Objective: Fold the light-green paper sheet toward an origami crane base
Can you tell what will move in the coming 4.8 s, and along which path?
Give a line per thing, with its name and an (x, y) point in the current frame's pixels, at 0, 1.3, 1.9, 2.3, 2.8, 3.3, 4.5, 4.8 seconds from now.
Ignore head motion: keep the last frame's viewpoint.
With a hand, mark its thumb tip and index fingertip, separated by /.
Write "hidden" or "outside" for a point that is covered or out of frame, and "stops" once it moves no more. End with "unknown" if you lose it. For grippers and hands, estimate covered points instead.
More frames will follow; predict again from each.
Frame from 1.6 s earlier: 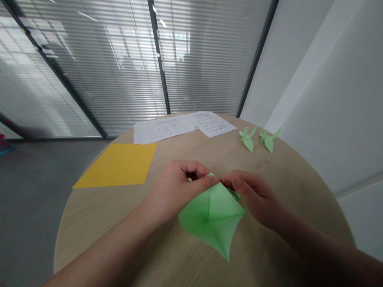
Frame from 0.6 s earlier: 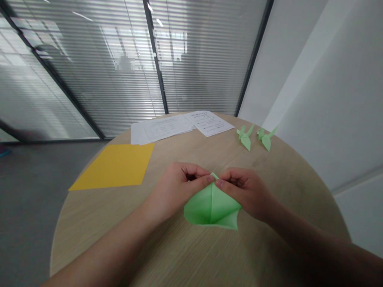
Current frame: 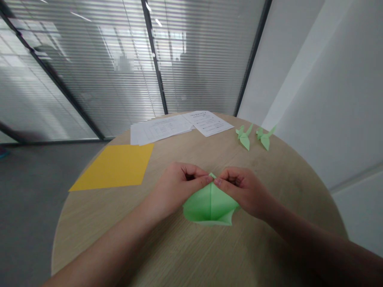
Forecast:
left hand: (214, 179)/(212, 185) (212, 179)/(209, 183) (213, 182)/(211, 187) (211, 178)/(208, 189) (214, 178)/(211, 190) (216, 186)/(215, 192) (214, 178)/(214, 174) (213, 179)/(216, 179)
right hand: (211, 183)/(220, 192) (208, 190)/(216, 190) (211, 190)/(223, 187) (212, 188)/(223, 187) (219, 190)/(218, 185) (223, 192)/(219, 188) (216, 186)/(217, 191) (216, 184)/(215, 190)

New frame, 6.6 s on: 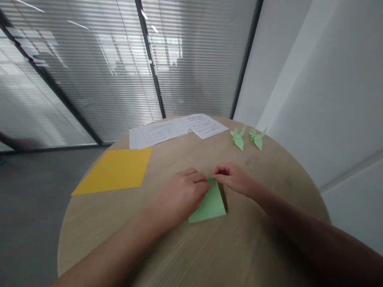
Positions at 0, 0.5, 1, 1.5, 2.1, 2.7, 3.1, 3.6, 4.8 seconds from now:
light-green folded paper sheet: (207, 202) (211, 192) (210, 187) (208, 182) (209, 180) (218, 196) (218, 197) (216, 191) (213, 192)
left hand: (207, 189)/(209, 193) (211, 199)/(218, 193) (203, 202)/(204, 205) (191, 190)/(192, 196) (208, 202)/(210, 198) (246, 228)/(228, 196) (249, 236)/(227, 203) (243, 227)/(223, 204) (243, 228)/(227, 200)
right hand: (214, 178)/(215, 182) (218, 176)/(216, 179) (220, 173)/(220, 177) (222, 172)/(222, 174) (224, 171)/(223, 173) (234, 185)/(234, 188) (236, 187)/(236, 189) (237, 190)/(239, 193) (222, 182)/(210, 175)

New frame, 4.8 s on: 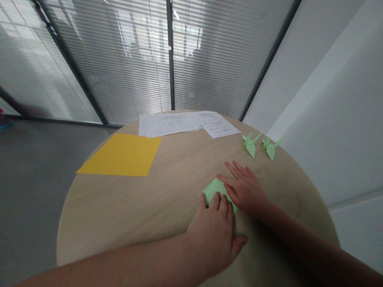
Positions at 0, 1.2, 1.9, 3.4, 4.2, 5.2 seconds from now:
light-green folded paper sheet: (218, 195) (212, 200) (211, 199) (211, 196) (216, 194) (239, 184)
left hand: (249, 238)/(233, 205) (201, 191)/(210, 182) (200, 186)/(204, 187) (202, 190)/(194, 184) (217, 180)/(218, 184) (193, 160)/(196, 162)
right hand: (228, 185)/(217, 176) (222, 194)/(214, 183) (220, 185)/(210, 176) (213, 183)/(208, 174) (227, 181)/(223, 181) (256, 171)/(254, 173)

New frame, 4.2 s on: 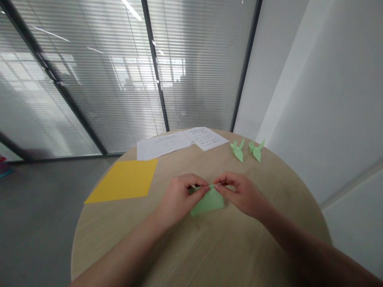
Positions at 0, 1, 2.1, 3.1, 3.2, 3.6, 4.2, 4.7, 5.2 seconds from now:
light-green folded paper sheet: (208, 200) (225, 188) (215, 189) (206, 188) (207, 187) (213, 190) (209, 195) stops
left hand: (207, 188)/(209, 191) (185, 174)/(187, 176) (206, 183)/(204, 195) (198, 175)/(200, 175) (202, 180)/(204, 180) (203, 183)/(206, 189) (205, 182)/(207, 184) (205, 180)/(205, 180) (205, 180)/(205, 181)
right hand: (215, 187)/(213, 188) (236, 174)/(236, 176) (220, 179)/(217, 180) (216, 184)/(221, 192) (216, 184)/(218, 191) (222, 183)/(221, 189) (217, 186)/(218, 192) (218, 183)/(227, 196) (218, 183)/(225, 195)

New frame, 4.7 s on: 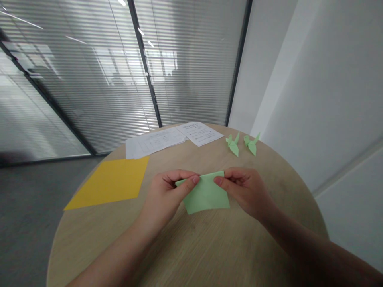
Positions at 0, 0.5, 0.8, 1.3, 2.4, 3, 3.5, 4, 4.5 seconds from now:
light-green folded paper sheet: (205, 193) (206, 194) (207, 194) (207, 202) (219, 192) (209, 192) (207, 190) (201, 183) (199, 185)
left hand: (199, 178)/(199, 179) (199, 178)/(199, 179) (200, 179)/(201, 180) (201, 184)/(201, 190) (188, 180)/(187, 183) (198, 177)/(199, 190) (193, 176)/(189, 183) (185, 169)/(184, 177) (189, 177)/(191, 176)
right hand: (213, 181)/(222, 194) (212, 181)/(220, 193) (212, 180)/(217, 191) (211, 182)/(211, 185) (220, 172)/(222, 175) (216, 170)/(215, 177) (214, 168)/(216, 172) (211, 169)/(209, 174) (204, 192)/(210, 195)

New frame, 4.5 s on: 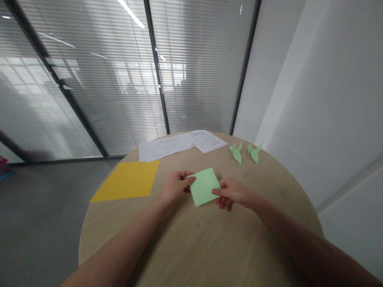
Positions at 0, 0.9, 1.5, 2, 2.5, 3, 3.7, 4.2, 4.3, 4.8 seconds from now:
light-green folded paper sheet: (204, 187) (203, 187) (205, 189) (201, 188) (201, 189) (205, 189) (209, 192) stops
left hand: (196, 179)/(198, 178) (194, 180)/(195, 174) (201, 191)/(198, 179) (191, 201)/(193, 178) (187, 185)/(192, 176) (196, 197)/(198, 186) (199, 192)/(201, 184) (200, 192)/(200, 181) stops
right hand: (209, 193)/(214, 197) (211, 188)/(210, 168) (207, 193)/(207, 179) (207, 194)/(206, 178) (208, 193)/(206, 179) (212, 189)/(210, 174) (215, 183)/(213, 177) (217, 183)/(217, 181) (216, 183)/(217, 181) (218, 180)/(216, 179)

